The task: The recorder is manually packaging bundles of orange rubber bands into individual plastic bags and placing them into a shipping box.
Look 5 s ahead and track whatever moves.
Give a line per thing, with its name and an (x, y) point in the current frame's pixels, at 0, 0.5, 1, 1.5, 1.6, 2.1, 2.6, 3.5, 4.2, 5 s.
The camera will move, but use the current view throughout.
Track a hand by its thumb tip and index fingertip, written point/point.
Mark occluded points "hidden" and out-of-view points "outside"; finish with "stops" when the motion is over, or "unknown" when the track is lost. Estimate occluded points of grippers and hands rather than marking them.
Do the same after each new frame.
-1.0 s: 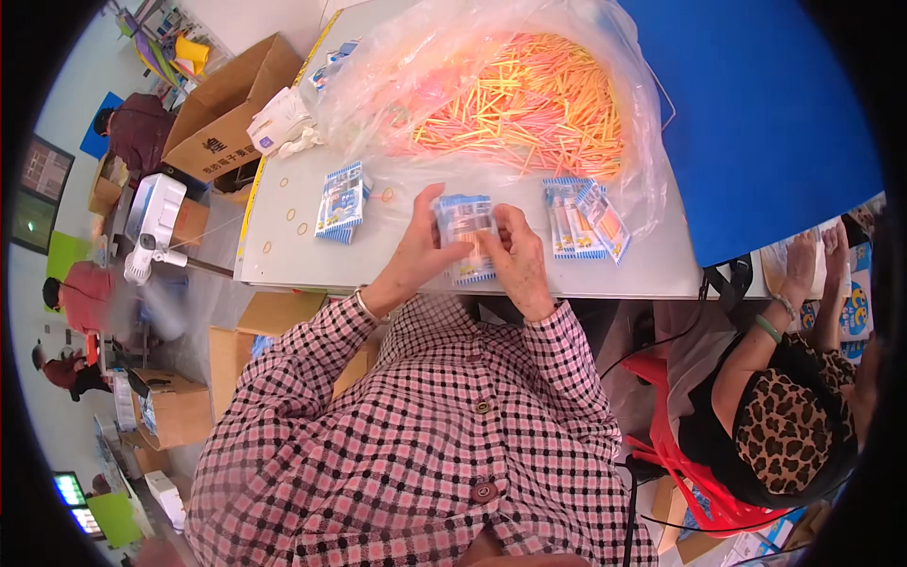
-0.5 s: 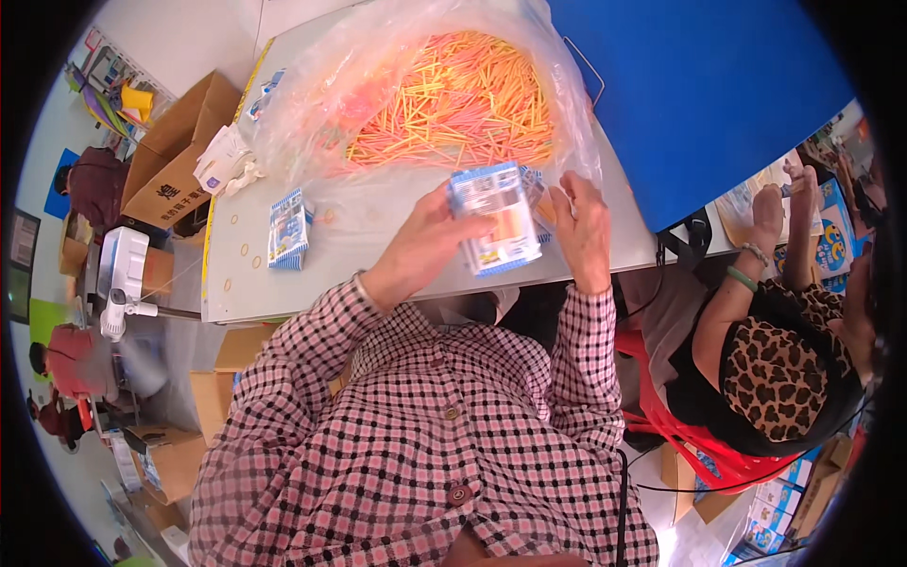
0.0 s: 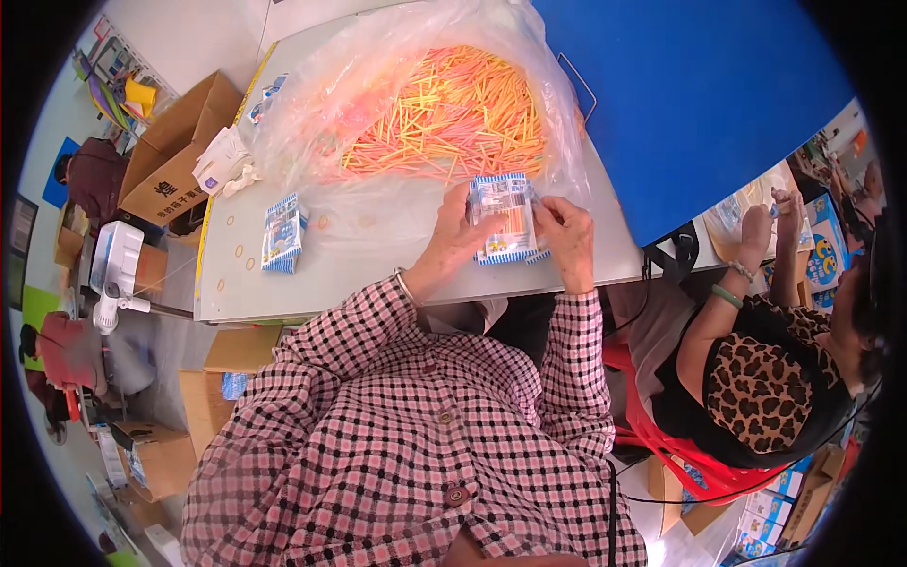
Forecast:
stack of filled blue-and-white packets: (503, 218) (504, 218) (508, 210) (438, 208) (434, 209) (425, 209) (414, 222) (220, 395) (275, 374) (260, 384)
left hand: (499, 217)/(488, 184) (507, 217)/(485, 177) (512, 225)/(482, 155) (438, 217)/(407, 155) (430, 216)/(397, 154) (424, 227)/(410, 168) (414, 261)/(366, 183) (233, 409)/(201, 383) (287, 380)/(261, 372) (266, 385)/(243, 375)
right hand: (537, 209)/(539, 207) (529, 203)/(540, 194) (517, 214)/(548, 179) (476, 211)/(476, 189) (484, 210)/(479, 206) (463, 202)/(449, 201) (430, 266)/(434, 224) (246, 385)/(215, 341) (328, 334)/(308, 274) (359, 300)/(352, 232)

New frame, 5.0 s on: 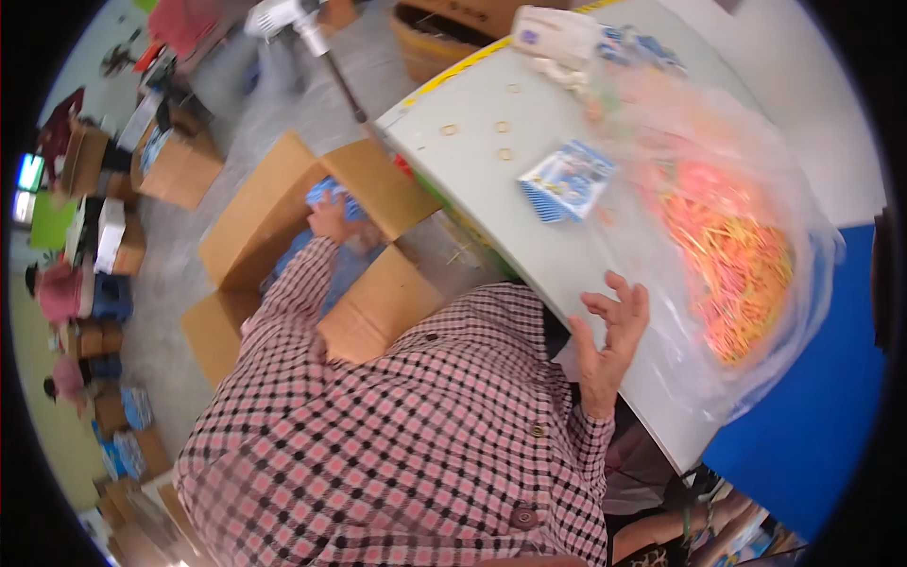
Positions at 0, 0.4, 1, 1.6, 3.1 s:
empty blue-and-white plastic bag: (572, 177) (572, 177) (596, 152) (678, 311) (670, 314)
left hand: (356, 219)/(344, 191) (543, 172)/(543, 146) (601, 137)/(603, 125) (689, 304)/(696, 294) (719, 265)/(719, 262)
right hand: (576, 317)/(641, 280) (599, 324)/(660, 296) (653, 329)/(686, 314) (673, 312)/(676, 302) (668, 327)/(657, 326)

